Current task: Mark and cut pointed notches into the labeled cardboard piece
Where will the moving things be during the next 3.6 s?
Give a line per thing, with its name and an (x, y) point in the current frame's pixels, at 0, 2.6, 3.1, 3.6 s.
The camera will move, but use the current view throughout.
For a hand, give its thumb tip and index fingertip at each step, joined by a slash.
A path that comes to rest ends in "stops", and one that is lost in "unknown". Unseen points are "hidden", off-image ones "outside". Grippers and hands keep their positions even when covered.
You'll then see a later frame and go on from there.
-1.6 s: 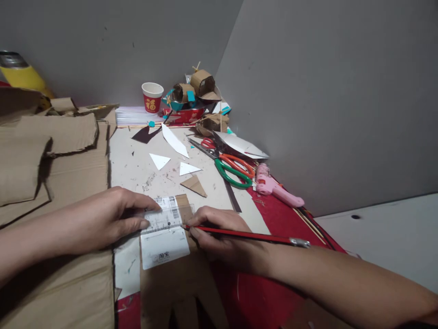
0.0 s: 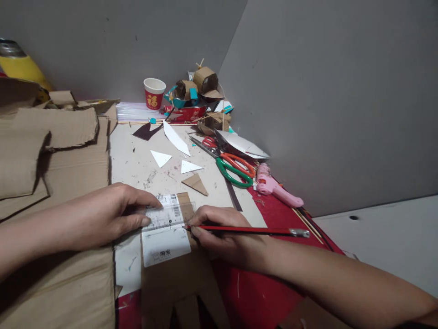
red pencil: (245, 230) (277, 221) (271, 217) (323, 238)
right hand: (195, 228)/(194, 236) (211, 213)/(206, 214) (207, 210)/(202, 210) (212, 230)/(214, 226)

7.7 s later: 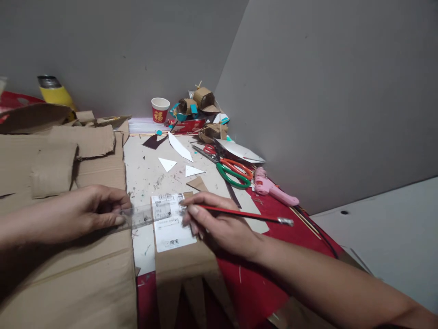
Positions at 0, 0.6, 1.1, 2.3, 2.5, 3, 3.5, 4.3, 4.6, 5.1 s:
clear plastic ruler: (143, 216) (182, 211) (185, 150) (151, 166) (157, 174) (197, 173) (188, 187) (173, 186) (177, 187) (185, 180)
red pencil: (236, 213) (267, 208) (272, 201) (209, 194) (224, 188) (240, 177) (229, 193) (224, 199) (233, 208) (235, 199)
left hand: (131, 222)/(121, 228) (187, 216)/(182, 219) (161, 185)/(148, 203) (145, 177)/(141, 176) (160, 182)/(149, 185) (162, 183)/(161, 187) (165, 173)/(164, 177) (172, 166)/(166, 185) (178, 178)/(173, 194) (183, 197)/(179, 205)
right hand: (189, 208)/(181, 208) (219, 191)/(208, 194) (235, 183)/(223, 184) (184, 183)/(178, 175) (193, 171)/(187, 165) (199, 167)/(199, 174) (188, 183)/(183, 184) (180, 189)/(187, 201) (184, 191)/(190, 203) (188, 180)/(194, 192)

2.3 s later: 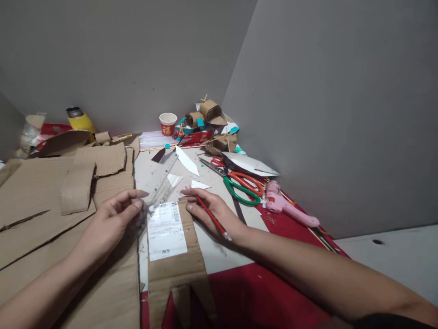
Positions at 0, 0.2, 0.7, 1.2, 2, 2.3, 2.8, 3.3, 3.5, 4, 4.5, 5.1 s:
clear plastic ruler: (156, 189) (161, 198) (199, 196) (190, 208) (175, 210) (179, 210) (186, 203) (185, 204) (171, 210) (161, 220) (159, 222) (156, 191)
red pencil: (211, 216) (225, 212) (240, 203) (230, 218) (224, 225) (231, 237) (234, 228) (232, 230) (235, 221) (221, 211) (213, 225) (222, 209)
notched cardboard piece with white label: (177, 259) (177, 259) (177, 259) (177, 259) (177, 259) (177, 259) (177, 259) (177, 259) (177, 259) (177, 259) (176, 266) (191, 228)
left hand: (149, 202)/(147, 198) (162, 208)/(155, 206) (166, 203)/(167, 206) (168, 196)/(168, 198) (173, 192)/(169, 208) (178, 204)/(175, 217) (184, 222)/(181, 228) (183, 218)/(180, 221) (170, 205)/(166, 207) (163, 212)/(159, 181) (160, 214)/(166, 194) (153, 189)/(151, 187)
right hand: (187, 204)/(182, 194) (195, 194)/(190, 186) (200, 190)/(201, 196) (189, 206)/(186, 204) (181, 213)/(189, 222) (185, 215)/(192, 224) (189, 205)/(196, 213) (188, 209)/(195, 218) (196, 199)/(196, 208) (194, 197)/(193, 195) (178, 223)/(179, 214) (191, 197)/(189, 190)

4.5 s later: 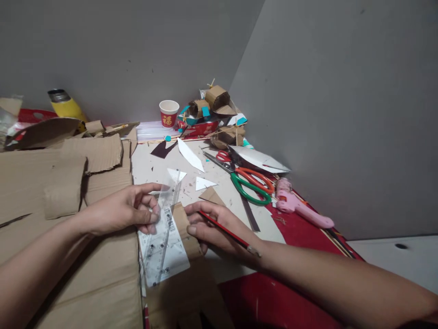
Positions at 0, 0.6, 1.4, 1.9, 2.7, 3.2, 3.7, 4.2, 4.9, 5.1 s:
clear plastic ruler: (162, 227) (158, 191) (167, 192) (204, 160) (197, 172) (191, 183) (201, 165) (202, 167) (175, 237) (169, 244)
red pencil: (226, 231) (236, 212) (241, 230) (263, 205) (261, 211) (247, 210) (273, 206) (296, 205) (249, 237) (228, 218)
notched cardboard piece with white label: (180, 273) (197, 232) (196, 252) (197, 245) (201, 255) (200, 260) (201, 255) (217, 230) stops
left hand: (164, 220)/(169, 193) (155, 189)/(152, 187) (172, 197)/(165, 199) (164, 207)/(164, 203) (174, 205)/(166, 190) (167, 209)/(175, 205) (172, 211)/(162, 216) (164, 204)/(155, 216) (172, 247)/(181, 228) (163, 247)/(171, 231)
right hand: (184, 229)/(184, 216) (199, 198)/(196, 188) (199, 211)/(193, 196) (214, 183)/(214, 182) (209, 193)/(212, 197) (203, 198)/(207, 199) (217, 185)/(221, 188) (227, 180)/(228, 185) (198, 222)/(203, 227) (203, 206)/(196, 199)

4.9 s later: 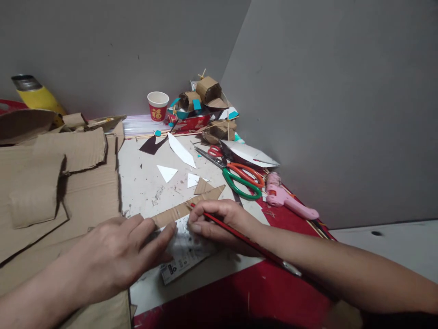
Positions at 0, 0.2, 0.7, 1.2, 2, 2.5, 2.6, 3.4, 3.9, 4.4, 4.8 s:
clear plastic ruler: (164, 240) (159, 248) (155, 250) (153, 245) (151, 238) (135, 246) (138, 245) (142, 242) (145, 241) (148, 245) (155, 255)
red pencil: (241, 237) (220, 217) (219, 234) (219, 227) (218, 223) (224, 238) (220, 242) (222, 237) (222, 238) (219, 244) (229, 245)
notched cardboard piece with white label: (207, 230) (207, 230) (207, 230) (207, 230) (207, 230) (224, 262) (219, 259) (222, 260) (236, 267) stops
left hand: (161, 251)/(171, 229) (152, 252)/(161, 233) (150, 265)/(158, 236) (149, 255)/(160, 242) (145, 248)/(157, 232) (134, 270)/(159, 259) (135, 266)/(160, 254) (144, 250)/(160, 242) (146, 248)/(162, 239) (149, 252)/(163, 243) (164, 258)/(173, 252)
right hand: (188, 224)/(194, 228) (194, 206)/(186, 198) (198, 221)/(187, 211) (197, 217)/(187, 208) (196, 213)/(189, 207) (194, 217)/(189, 216) (194, 221)/(190, 220) (196, 215)/(192, 214) (195, 216)/(191, 215) (197, 223)/(192, 221) (208, 228)/(201, 224)

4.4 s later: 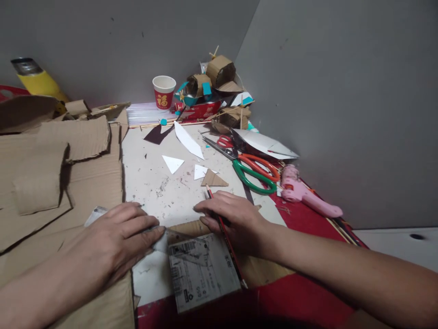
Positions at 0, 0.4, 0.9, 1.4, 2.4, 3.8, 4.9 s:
clear plastic ruler: (151, 237) (158, 248) (154, 245) (154, 239) (153, 243) (159, 245) (158, 242)
red pencil: (227, 239) (238, 241) (239, 242) (238, 242) (238, 242) (237, 244) (234, 241)
left hand: (152, 244)/(167, 235) (167, 252)/(177, 245) (164, 253)/(177, 245) (157, 249)/(174, 242) (177, 290)/(182, 262) (133, 306)/(178, 261) (173, 290)/(194, 258)
right hand: (203, 216)/(198, 214) (215, 222)/(208, 218) (214, 221)/(206, 216) (213, 221)/(207, 216) (212, 221)/(206, 216) stops

